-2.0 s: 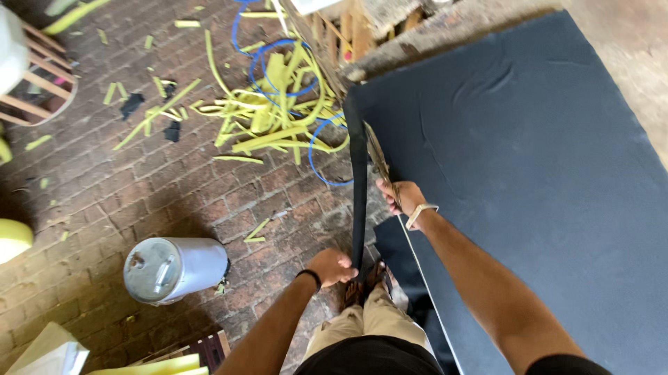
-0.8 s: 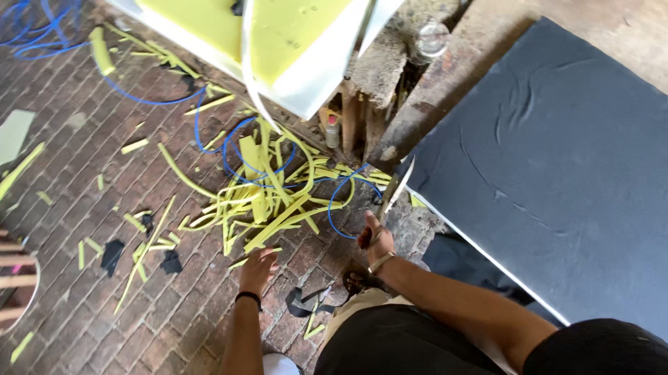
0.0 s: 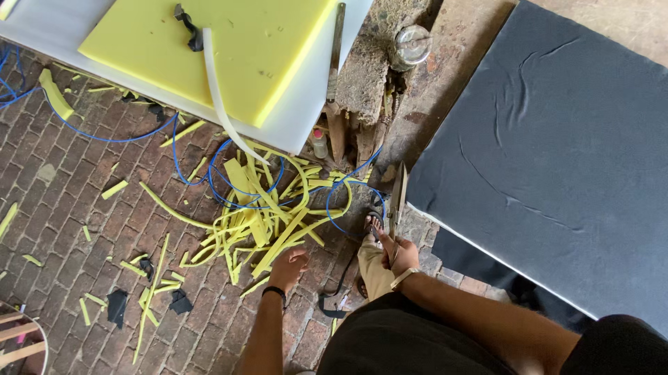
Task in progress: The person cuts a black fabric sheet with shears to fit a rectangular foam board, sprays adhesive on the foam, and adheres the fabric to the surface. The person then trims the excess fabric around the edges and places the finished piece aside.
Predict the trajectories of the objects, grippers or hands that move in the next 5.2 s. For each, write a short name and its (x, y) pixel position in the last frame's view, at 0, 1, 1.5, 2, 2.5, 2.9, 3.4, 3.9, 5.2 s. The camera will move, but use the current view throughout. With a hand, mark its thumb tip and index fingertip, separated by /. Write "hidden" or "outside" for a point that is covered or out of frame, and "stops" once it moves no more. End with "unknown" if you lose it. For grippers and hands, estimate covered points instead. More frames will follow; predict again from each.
large metal shears: (397, 208) (423, 89) (423, 89) (423, 89) (423, 89) (423, 89) (423, 89) (423, 89) hidden
black fabric-covered foam board: (548, 167) (548, 167) (624, 187) (601, 191) (621, 199) outside outside outside hidden
left hand: (304, 258)/(306, 251) (351, 182)/(353, 181) (371, 191)/(377, 188) (478, 193)/(469, 190) (482, 163)/(484, 139) (153, 52)/(155, 31) outside/(21, 62) (237, 117)/(250, 120) outside
right hand: (381, 233)/(384, 250) (421, 167)/(418, 171) (483, 200)/(472, 211) (517, 249)/(498, 246) (635, 310)/outside (500, 104)/(496, 102) outside (294, 107)/(298, 104) outside

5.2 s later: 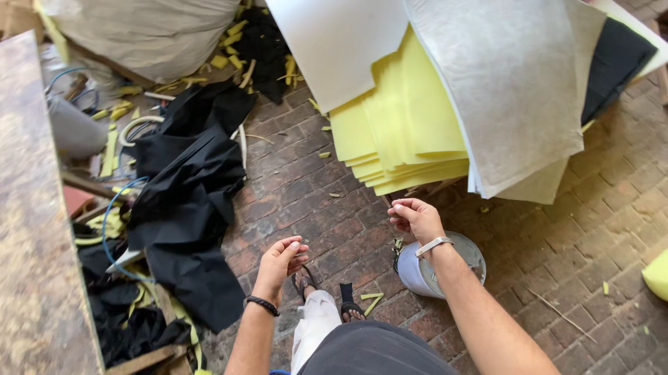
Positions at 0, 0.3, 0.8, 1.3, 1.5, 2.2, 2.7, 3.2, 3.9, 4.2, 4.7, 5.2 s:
white foam sheet with grey backing: (501, 83) (501, 83) (501, 83) (501, 83) (500, 88) (441, 6) (183, 13) outside outside (38, 298) (14, 348) (13, 361)
left hand: (295, 243)/(300, 239) (290, 187)/(297, 186) (297, 152)/(303, 152) (322, 101)/(326, 102) (321, 102)/(325, 104) (277, 119)/(281, 121) (172, 171)/(146, 173) outside outside outside outside outside
right hand: (398, 204)/(395, 203) (386, 164)/(384, 163) (395, 137)/(395, 137) (455, 122)/(440, 140) (466, 133)/(446, 138) (433, 7)/(429, 5) (242, 31)/(239, 32) outside/(13, 74) outside (93, 330)/(83, 329) (64, 368)/(60, 366) (93, 342)/(75, 334)

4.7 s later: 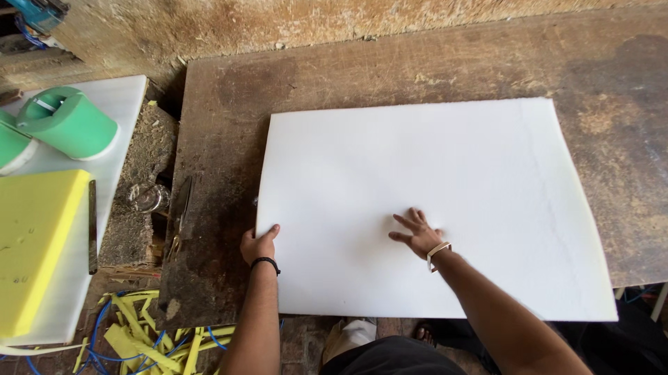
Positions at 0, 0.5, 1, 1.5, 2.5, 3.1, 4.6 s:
white foam sheet with grey backing: (423, 208) (413, 188) (407, 193) (419, 204) (369, 202) stops
metal adhesive spray gun with cup: (148, 198) (148, 198) (148, 198) (148, 198) (148, 198) (148, 198) outside
left hand: (276, 227)/(263, 229) (273, 243)/(264, 248) (276, 271)/(260, 265) (263, 290)/(252, 281) (255, 220)/(257, 220) (146, 241)/(132, 211) (29, 244)/outside
right hand: (390, 236)/(395, 216) (406, 242)/(421, 221) (401, 249)/(415, 225) (401, 272)/(413, 245) (260, 278)/(269, 252) (268, 278)/(282, 253) (249, 269)/(261, 248)

